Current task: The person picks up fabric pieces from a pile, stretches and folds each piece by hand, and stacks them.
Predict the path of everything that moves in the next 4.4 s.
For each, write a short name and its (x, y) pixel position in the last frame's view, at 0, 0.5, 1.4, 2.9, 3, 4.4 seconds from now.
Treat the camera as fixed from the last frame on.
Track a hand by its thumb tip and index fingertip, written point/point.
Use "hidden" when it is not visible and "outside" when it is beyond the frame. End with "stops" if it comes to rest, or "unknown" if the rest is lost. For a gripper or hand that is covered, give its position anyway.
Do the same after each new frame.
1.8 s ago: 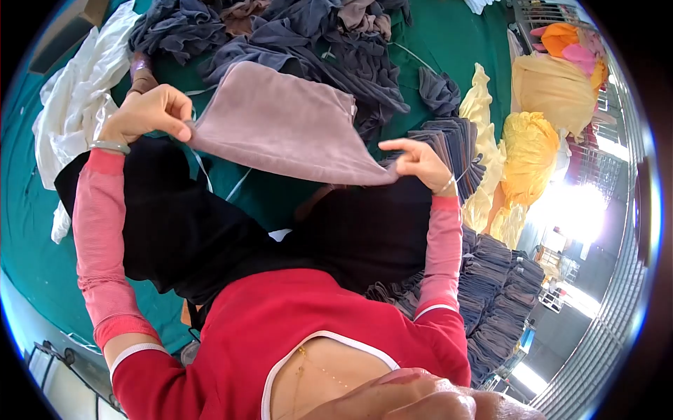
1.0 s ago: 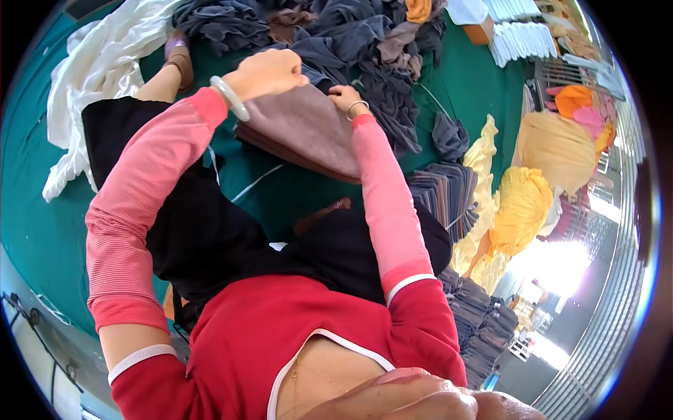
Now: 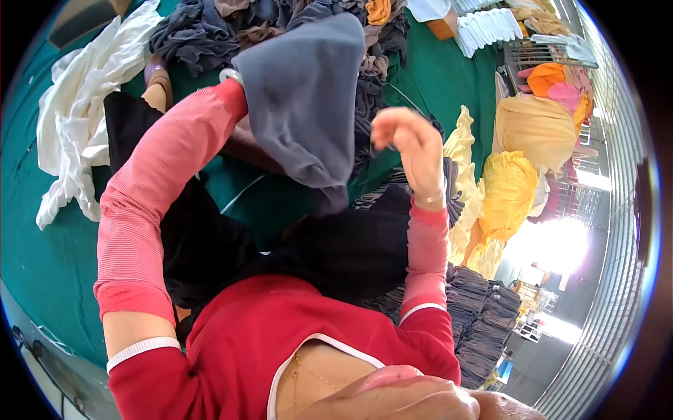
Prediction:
dark grey fabric piece: (305, 100) (345, 113) (370, 82) (300, 144) stops
dark grey fabric piece: hidden hidden hidden (336, 99) (336, 100) (322, 87)
left hand: (325, 60)/(338, 68) (324, 55)/(342, 67) (308, 9)/(308, 13) (273, 112)/(274, 89) (272, 110)/(272, 89) (366, 119)/(377, 95)
right hand: (391, 135)/(379, 117) (445, 108)/(434, 103) (472, 148)/(474, 136) (364, 129)/(365, 123) (364, 130)/(364, 128) (374, 149)/(376, 98)

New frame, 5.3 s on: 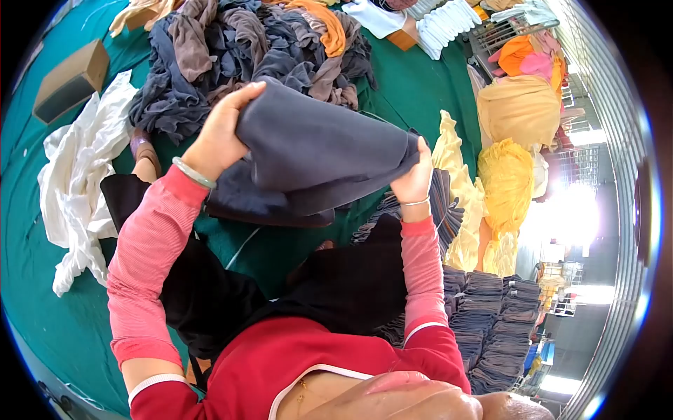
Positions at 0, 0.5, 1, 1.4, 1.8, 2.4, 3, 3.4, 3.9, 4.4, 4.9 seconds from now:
dark grey fabric piece: (321, 145) (331, 130) (355, 140) (356, 147) (360, 147) (376, 147) (399, 134) (425, 139) (334, 148) (288, 212) (285, 195)
left hand: (266, 103)/(274, 88) (242, 77)/(248, 74) (249, 85)/(256, 81) (253, 85)/(256, 83) (252, 86)/(257, 87) (247, 88)/(253, 85) (241, 90)/(242, 87) (243, 82)/(218, 99) (240, 86)/(233, 94) (217, 169)/(211, 169) (230, 210)/(224, 198)
right hand: (422, 138)/(403, 131) (422, 155)/(413, 144) (423, 155)/(417, 149) (425, 152)/(414, 151) (429, 150)/(419, 148) (438, 155)/(430, 149) (449, 159)/(445, 153) (465, 163)/(464, 159) (447, 155)/(439, 152) (352, 193)/(348, 194) (339, 193)/(339, 192)

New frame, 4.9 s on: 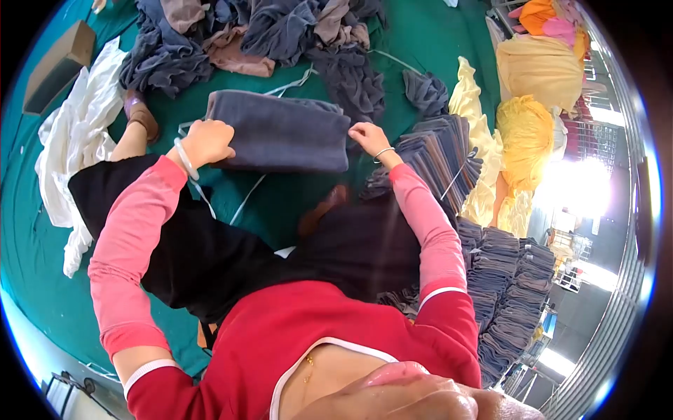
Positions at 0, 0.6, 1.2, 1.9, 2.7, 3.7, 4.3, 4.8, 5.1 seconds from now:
dark grey fabric piece: (282, 132) (254, 147) (254, 147) (254, 147) (254, 147) (254, 147) (254, 147) hidden hidden
dark grey fabric piece: (350, 84) (350, 84) (329, 134) (320, 86) (330, 67) (308, 33) (242, 171) (255, 138) (256, 140)
dark grey fabric piece: hidden hidden (357, 127) (357, 127) (357, 127) (357, 127) (357, 127) (357, 127) (359, 88)
left hand: (228, 158)/(221, 145) (241, 142)/(235, 127) (268, 38)/(302, 43) (315, 94)/(330, 83) (285, 25)/(305, 32) outside (186, 153)/(176, 156) (222, 172)/(234, 125) (228, 157)/(228, 130)
right hand: (351, 133)/(351, 132) (362, 106)/(361, 107) (475, 174)/(427, 187) (349, 84)/(344, 64) (403, 65)/(407, 49) (464, 60)/(460, 55) (376, 148)/(372, 151) (304, 168)/(303, 137) (363, 115)/(364, 113)

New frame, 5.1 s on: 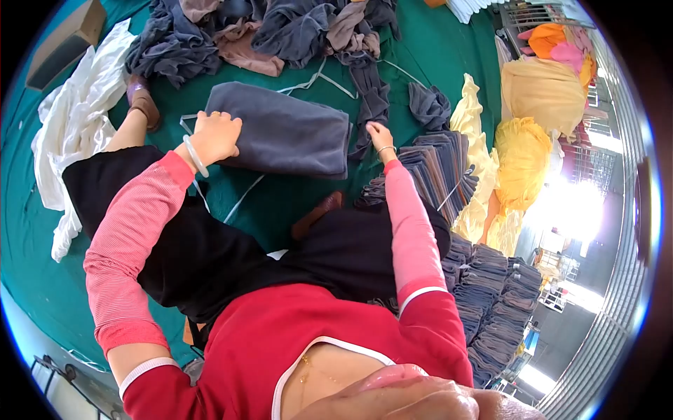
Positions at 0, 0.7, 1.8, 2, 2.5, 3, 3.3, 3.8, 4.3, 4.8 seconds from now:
dark grey fabric piece: (371, 100) (373, 67) (331, 42) (321, 40) (349, 82) (387, 77) (388, 78) (380, 66) (346, 67) (320, 68)
left hand: (231, 156)/(233, 128) (278, 112)/(276, 86) (331, 32)/(346, 31) (324, 41)/(334, 36) (336, 73)/(338, 56) (335, 69)/(344, 96) (324, 44)/(352, 57) outside outside outside
right hand: (367, 124)/(368, 122) (400, 66)/(390, 59) (353, 59)/(356, 43) (370, 60)/(359, 47) (395, 57)/(374, 39) (433, 101)/(409, 53) (469, 125)/(437, 66) (493, 89)/(469, 62) (481, 97)/(474, 79) (481, 96)/(485, 89)

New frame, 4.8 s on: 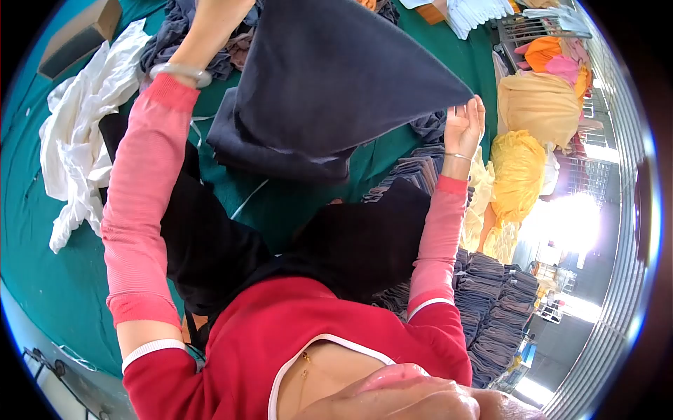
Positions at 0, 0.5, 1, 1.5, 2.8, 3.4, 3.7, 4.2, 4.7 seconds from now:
dark grey fabric piece: (331, 76) (295, 140) stops
orange fabric piece: (367, 4) (367, 4) (367, 4) (367, 4) (367, 4) outside (344, 6) (337, 33) (341, 55)
bunch of grey and mauve fabric: hidden (354, 49) (354, 49) (354, 49) (348, 82) (322, 60) (330, 46) (350, 46) (419, 74)
left hand: outside (193, 163)/(187, 155) (268, 107)/(266, 78) (264, 107)/(251, 94) (269, 97)/(260, 90) (269, 98)/(261, 90) (270, 98)/(260, 90) (269, 101)/(261, 95) (265, 110)/(256, 102)
right hand: (474, 103)/(478, 97) (412, 192)/(408, 166) (330, 138)/(345, 114) (341, 106)/(363, 93) (368, 82)/(376, 67) (337, 21)/(350, 8) (353, 67)/(350, 50) (376, 117)/(373, 97) (403, 127)/(395, 112)

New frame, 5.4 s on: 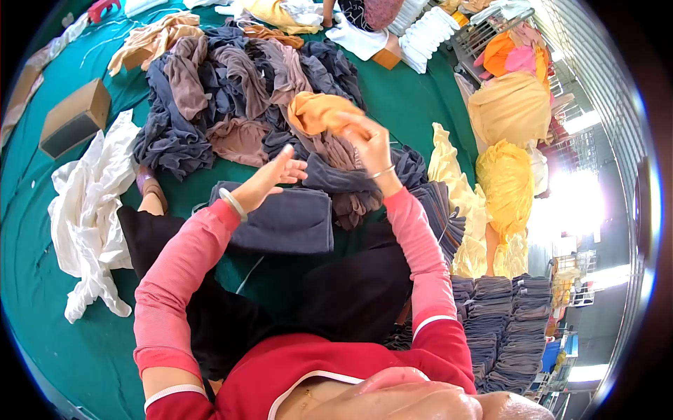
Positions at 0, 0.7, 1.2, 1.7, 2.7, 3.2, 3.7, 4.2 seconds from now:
orange fabric piece: (321, 113) (290, 152) (301, 167) (304, 178) (312, 188) (318, 178) (320, 168) (321, 156)
left hand: (293, 151)/(307, 167) (312, 163)/(317, 162) (314, 192)/(313, 178) (302, 159)/(307, 144) (285, 161)/(282, 149) (278, 145)/(290, 141) (251, 124)/(249, 138) (259, 122)/(270, 122)
right hand: (345, 132)/(341, 118) (324, 170)/(316, 164) (332, 166)/(321, 163) (326, 176)/(316, 174) (350, 168)/(339, 173) (394, 149)/(384, 145) (410, 149)/(406, 146) (422, 149)/(417, 149)

